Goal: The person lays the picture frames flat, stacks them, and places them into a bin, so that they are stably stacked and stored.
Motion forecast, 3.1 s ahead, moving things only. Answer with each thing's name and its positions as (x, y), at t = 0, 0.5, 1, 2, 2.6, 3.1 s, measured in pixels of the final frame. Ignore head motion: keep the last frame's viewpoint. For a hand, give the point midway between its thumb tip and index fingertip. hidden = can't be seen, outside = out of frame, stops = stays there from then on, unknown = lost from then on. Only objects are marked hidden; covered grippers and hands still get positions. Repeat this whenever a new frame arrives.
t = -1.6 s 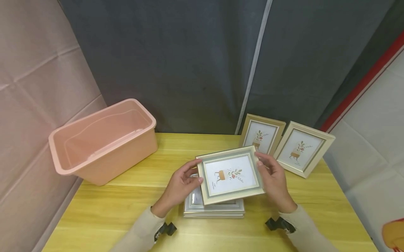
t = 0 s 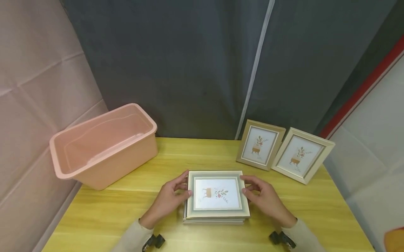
right hand: (241, 185) (238, 184) (237, 185) (240, 181) (246, 170) (254, 156)

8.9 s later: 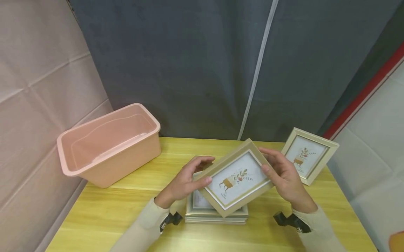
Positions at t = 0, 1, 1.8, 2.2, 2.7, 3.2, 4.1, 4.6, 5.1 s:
tan wooden picture frame: (236, 178) (230, 178) (228, 177) (226, 178) (222, 184) (218, 187) (217, 190) stops
left hand: (213, 169) (204, 174) (203, 180) (197, 176) (193, 179) (191, 180) (190, 184) stops
right hand: (262, 159) (257, 161) (256, 163) (254, 167) (250, 175) (246, 181) (243, 186) (246, 181) (262, 166)

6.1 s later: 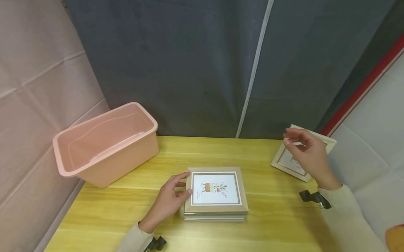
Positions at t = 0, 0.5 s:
right hand: (287, 137) (302, 127)

